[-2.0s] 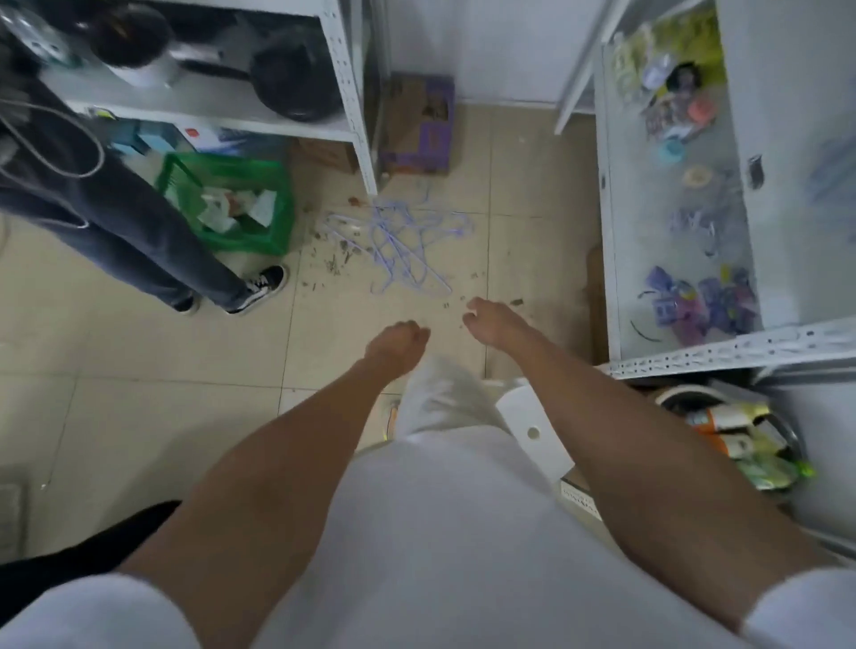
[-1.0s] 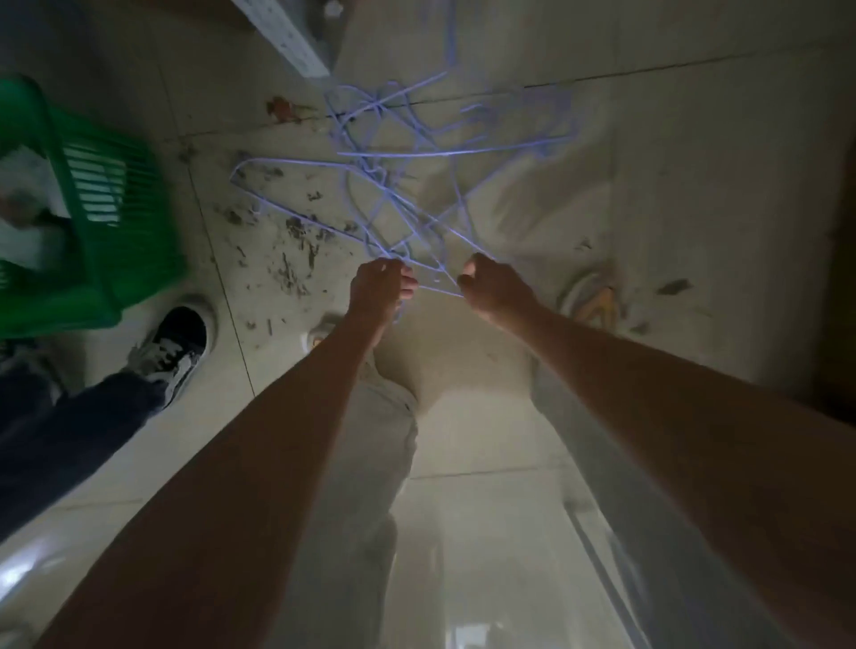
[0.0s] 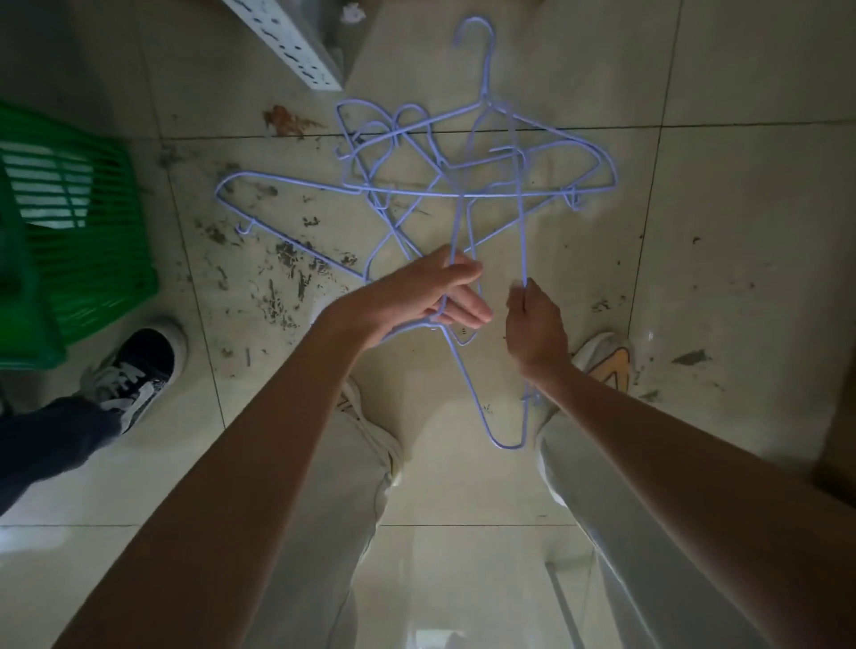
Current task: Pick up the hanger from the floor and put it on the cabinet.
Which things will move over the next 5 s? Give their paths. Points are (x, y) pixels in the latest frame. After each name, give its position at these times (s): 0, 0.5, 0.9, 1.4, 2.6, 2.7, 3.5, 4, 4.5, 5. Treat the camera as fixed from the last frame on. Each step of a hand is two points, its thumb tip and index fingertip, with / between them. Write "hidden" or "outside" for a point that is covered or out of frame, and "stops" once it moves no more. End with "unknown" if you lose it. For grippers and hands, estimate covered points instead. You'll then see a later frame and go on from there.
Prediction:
lavender wire hanger: (484, 294) (508, 309) (480, 340) (407, 284) hidden hidden hidden hidden hidden hidden
left hand: (471, 269)/(472, 287) (514, 314)/(525, 342) (444, 300)/(461, 312) (413, 225)/(421, 240) unknown
right hand: (518, 282)/(511, 304) (539, 280)/(532, 295) (511, 295)/(509, 323) (493, 142)/(503, 138) unknown

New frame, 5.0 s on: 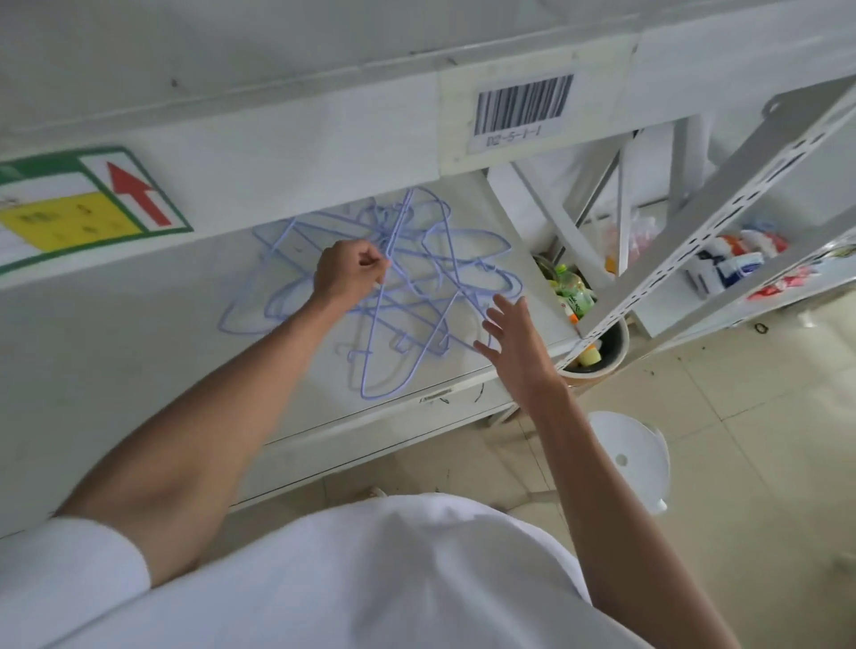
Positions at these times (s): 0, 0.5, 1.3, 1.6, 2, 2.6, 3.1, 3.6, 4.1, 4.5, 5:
left hand: (385, 263)/(382, 272) (365, 291)/(358, 293) outside outside outside outside outside outside outside outside outside
right hand: (518, 300)/(496, 300) (465, 306)/(466, 288) (472, 602)/(423, 562) outside outside outside outside outside outside outside outside

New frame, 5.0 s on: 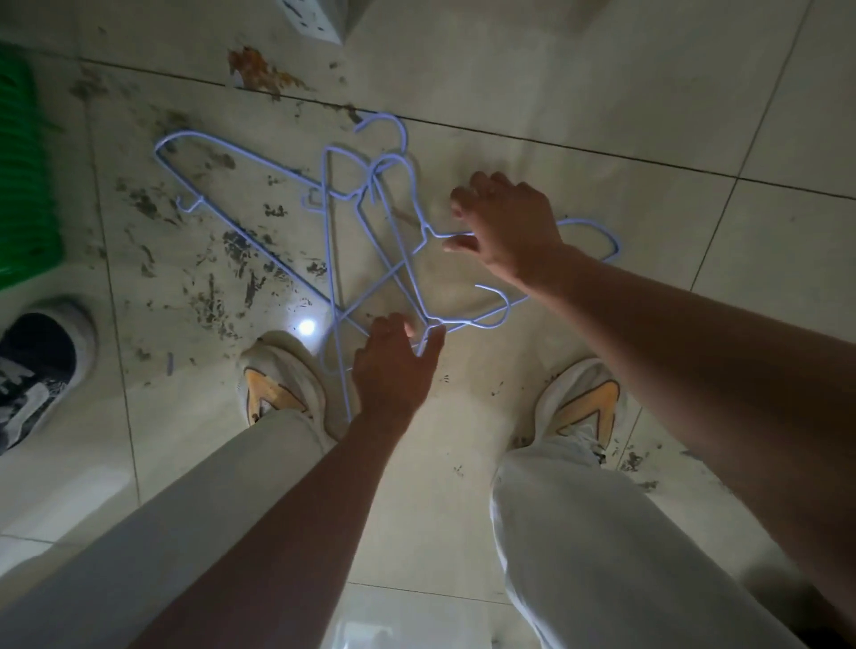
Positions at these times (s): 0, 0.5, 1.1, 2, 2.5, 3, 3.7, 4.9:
lavender wire hanger: (372, 301) (353, 317) hidden hidden hidden hidden hidden hidden
lavender wire hanger: (461, 274) (488, 282) hidden hidden hidden hidden hidden hidden
left hand: (438, 327)/(407, 334) (408, 334)/(409, 344) unknown
right hand: (447, 242)/(466, 207) (491, 238)/(497, 250) unknown

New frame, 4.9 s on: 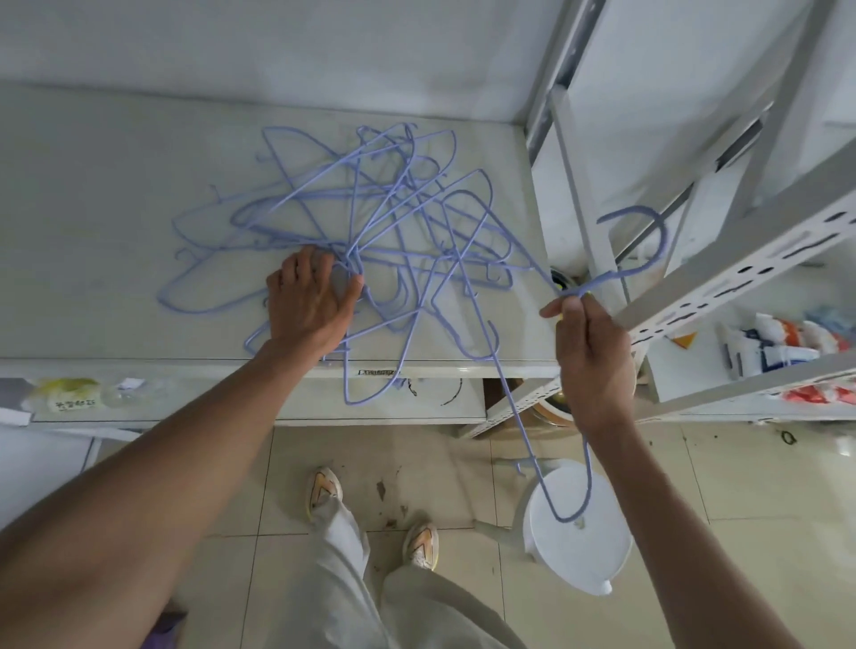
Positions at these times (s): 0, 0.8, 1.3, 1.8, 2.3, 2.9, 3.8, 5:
lavender wire hanger: (528, 341) (437, 372) (420, 305) (419, 227) hidden hidden hidden hidden
left hand: (353, 280)/(326, 269) (352, 281)/(324, 269) (344, 277)/(322, 266) (241, 319)/(222, 289) (78, 529)/(24, 523) outside outside outside
right hand: (578, 297)/(548, 315) (514, 331)/(485, 339) (486, 260)/(451, 273) (436, 183)/(438, 185) (125, 451)/(96, 419) outside outside outside

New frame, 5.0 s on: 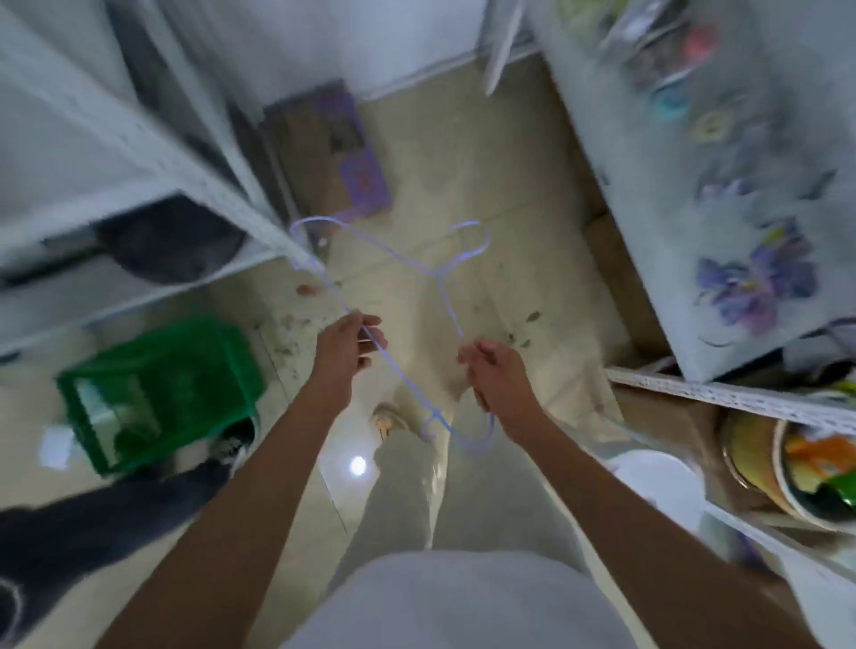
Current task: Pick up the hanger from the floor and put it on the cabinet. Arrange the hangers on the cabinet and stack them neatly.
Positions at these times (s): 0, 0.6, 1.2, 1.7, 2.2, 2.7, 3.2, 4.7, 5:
lavender wire hanger: (408, 321) outside outside outside outside outside outside outside outside
left hand: (359, 315)/(382, 324) outside outside outside outside outside outside outside outside
right hand: (468, 350)/(461, 367) outside outside outside outside outside outside outside outside

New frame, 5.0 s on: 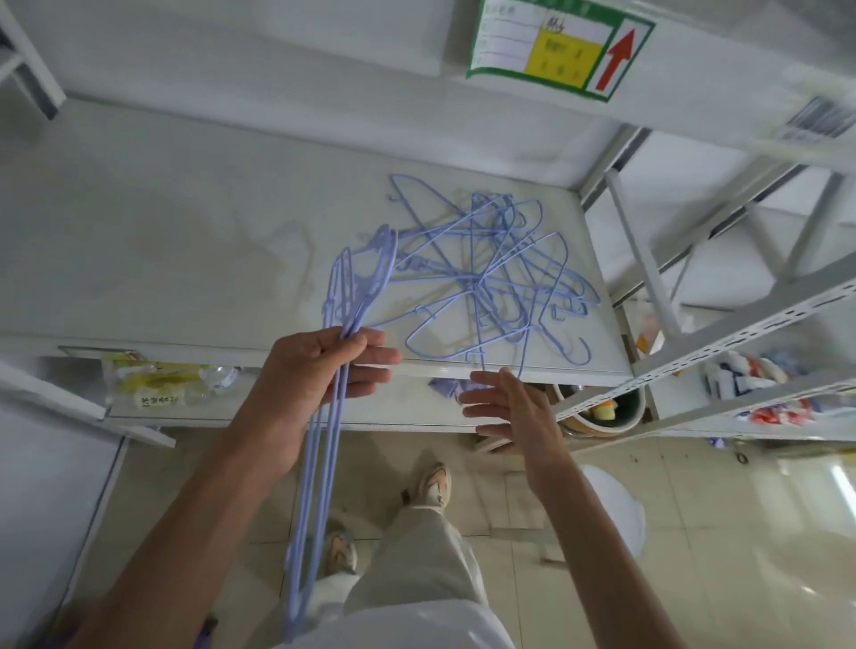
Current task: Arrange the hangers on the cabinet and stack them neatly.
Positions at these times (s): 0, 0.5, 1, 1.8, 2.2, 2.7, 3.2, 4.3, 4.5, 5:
lavender wire hanger: hidden hidden (495, 228) (518, 243) (540, 273) (455, 446) (390, 471) (475, 424) (481, 419) (472, 432)
lavender wire hanger: (328, 422) (401, 366) (457, 340) (418, 386) (390, 429) (409, 441) (357, 468) (411, 410) (419, 404) (415, 425)
lavender wire hanger: (321, 422) (386, 373) (429, 352) (392, 387) (364, 423) (396, 434) (350, 463) (402, 406) (410, 401) (406, 420)
left hand: (359, 339)/(381, 339) (392, 303)/(428, 318) (425, 289)/(455, 302) (396, 314)/(432, 325) (368, 326)/(399, 333) (425, 372)/(432, 344) (417, 376)/(419, 356) (418, 339)/(438, 342) (420, 327)/(440, 333) (401, 337)/(419, 364)
right hand: (504, 367)/(468, 380) (507, 324)/(502, 317) (514, 299)/(517, 304) (566, 282)/(565, 293) (611, 299)/(606, 314) (511, 312)/(505, 309) (458, 316)/(462, 292) (465, 379)/(420, 401) (476, 357)/(429, 379) (471, 349)/(443, 395)

